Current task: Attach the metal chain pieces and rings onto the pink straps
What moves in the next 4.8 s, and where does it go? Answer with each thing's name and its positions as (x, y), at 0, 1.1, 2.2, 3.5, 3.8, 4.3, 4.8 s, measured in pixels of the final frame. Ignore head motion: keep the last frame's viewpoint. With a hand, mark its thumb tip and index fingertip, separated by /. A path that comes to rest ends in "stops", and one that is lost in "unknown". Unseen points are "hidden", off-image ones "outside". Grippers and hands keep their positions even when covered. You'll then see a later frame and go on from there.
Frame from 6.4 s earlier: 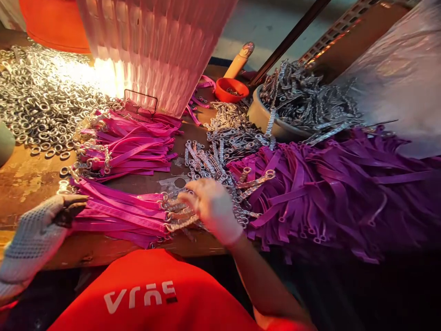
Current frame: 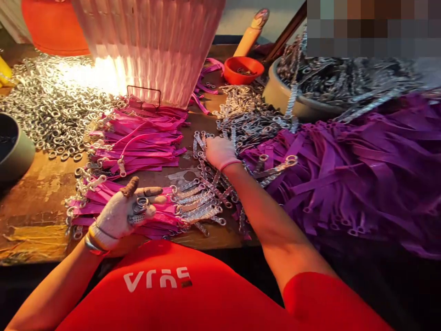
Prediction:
pink strap: hidden hidden hidden (153, 189) (155, 190) (129, 194) (125, 193)
silver chain piece: (205, 144) hidden (163, 194) (160, 206) (161, 216) (190, 200) (189, 194)
left hand: (142, 183)/(156, 189) (164, 218)/(156, 223) unknown
right hand: (207, 147)/(207, 144) (160, 214)/(167, 220) (164, 197)/(165, 201) (164, 210)/(159, 190) (166, 217)/(170, 213) (176, 212)/(191, 208) (209, 162)/(212, 156)

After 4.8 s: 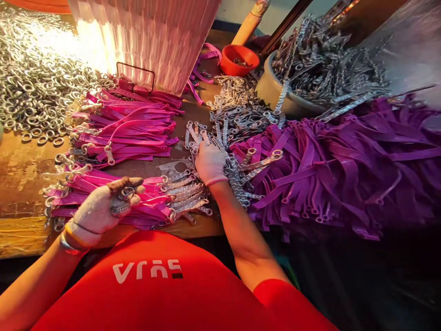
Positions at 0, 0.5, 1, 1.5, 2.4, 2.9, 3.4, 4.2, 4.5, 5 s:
handful of metal rings: (124, 199) (124, 220) (117, 229) (126, 234) hidden hidden hidden hidden hidden (124, 199)
pink strap: hidden hidden hidden hidden hidden hidden (102, 165) (115, 170) (114, 183) hidden
silver chain piece: (203, 140) (175, 195) (144, 205) (144, 213) (167, 178) (167, 174) (140, 189) (141, 204) (173, 184) (178, 179)
left hand: (132, 182)/(139, 180) (141, 197)/(138, 210) (130, 210)/(137, 211) (140, 210)/(140, 218) (160, 161)/(159, 162) (153, 155)/(153, 156) (142, 189)/(136, 202) (138, 206)/(140, 214) (72, 177)/(74, 178) (124, 174)/(141, 178)
right hand: (201, 153)/(204, 147) (180, 194)/(173, 184) (154, 201)/(150, 199) (148, 216)/(141, 197) (165, 187)/(162, 188) (163, 179)/(156, 169) (150, 189)/(145, 183) (149, 208)/(153, 204) (158, 205)/(169, 196) (204, 133)/(204, 131)

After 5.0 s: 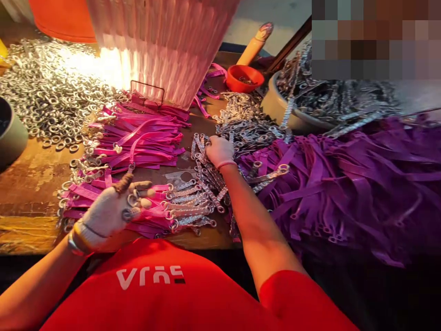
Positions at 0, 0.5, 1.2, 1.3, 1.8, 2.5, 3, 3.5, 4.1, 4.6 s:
handful of metal rings: (131, 204) (132, 215) hidden hidden hidden hidden hidden hidden hidden hidden
silver chain piece: (206, 143) (169, 185) (145, 196) (144, 196) (157, 193) (156, 194) (156, 195) (167, 184) (162, 193) (157, 201)
left hand: (132, 180)/(148, 185) (148, 203)/(151, 193) (134, 221)/(139, 188) (136, 219)/(139, 187) (140, 214)/(136, 230) (144, 206)/(137, 219) (165, 135)/(164, 136) (181, 136)/(180, 141) (159, 206)/(155, 212) (153, 215)/(155, 217)
right hand: (210, 145)/(210, 143) (165, 189)/(159, 178) (143, 215)/(133, 199) (144, 213)/(134, 199) (153, 207)/(143, 190) (146, 211)/(150, 212) (156, 194)/(159, 200) (171, 185)/(166, 175) (169, 200)/(163, 196) (157, 213)/(154, 197)

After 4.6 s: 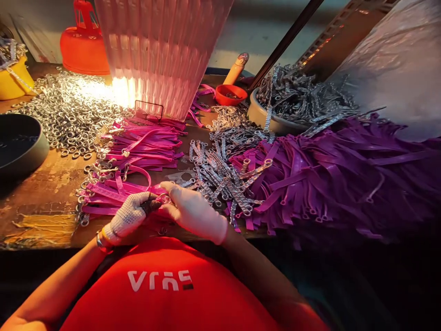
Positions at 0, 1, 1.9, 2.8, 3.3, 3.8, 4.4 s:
handful of metal rings: hidden (106, 189) (135, 205) hidden hidden hidden hidden
pink strap: (140, 171) (141, 184) hidden hidden hidden hidden hidden
pink strap: hidden hidden hidden hidden hidden (148, 148) (140, 171)
silver chain piece: (163, 198) (185, 184) hidden hidden hidden hidden hidden
silver chain piece: hidden (196, 149) hidden (170, 182) (162, 188) (165, 168) (159, 191)
left hand: (160, 203)/(162, 207) (114, 168)/(123, 175) (137, 196)/(135, 178) (170, 152)/(171, 154) (172, 125)/(169, 126) (166, 155)/(161, 165) (161, 198)/(161, 201)
right hand: (164, 202)/(160, 189) (193, 155)/(198, 157) (154, 182)/(150, 179) (169, 181)/(167, 184) (165, 187)/(161, 186) (170, 168)/(164, 165) (165, 189)/(160, 186)

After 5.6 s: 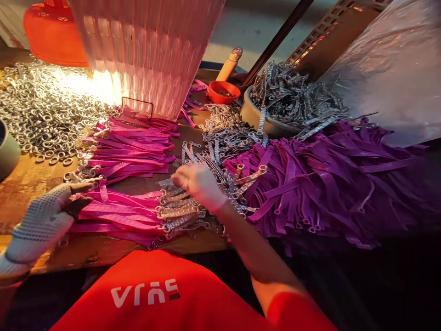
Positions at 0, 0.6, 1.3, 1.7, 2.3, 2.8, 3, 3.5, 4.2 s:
handful of metal rings: hidden (121, 208) (130, 239) hidden hidden hidden hidden hidden hidden
pink strap: hidden hidden hidden hidden hidden (101, 172) (111, 188) (115, 190) (134, 207)
silver chain piece: hidden (176, 165) (142, 224) (151, 209) (161, 192) (141, 191) (137, 205) (142, 218) (158, 212)
left hand: (96, 202)/(100, 187) (130, 202)/(123, 184) (139, 220)/(142, 201) (148, 221)/(148, 209) (156, 164)/(160, 165) (134, 187)/(134, 198) (144, 210)/(137, 223) (141, 221)/(137, 229) (127, 211)/(118, 218)
right hand: (171, 177)/(177, 179) (173, 164)/(169, 161) (141, 224)/(127, 216) (147, 224)/(155, 228) (165, 195)/(160, 194) (149, 195)/(141, 189) (149, 209)/(145, 208) (144, 224)/(142, 207) (148, 219)/(159, 215)

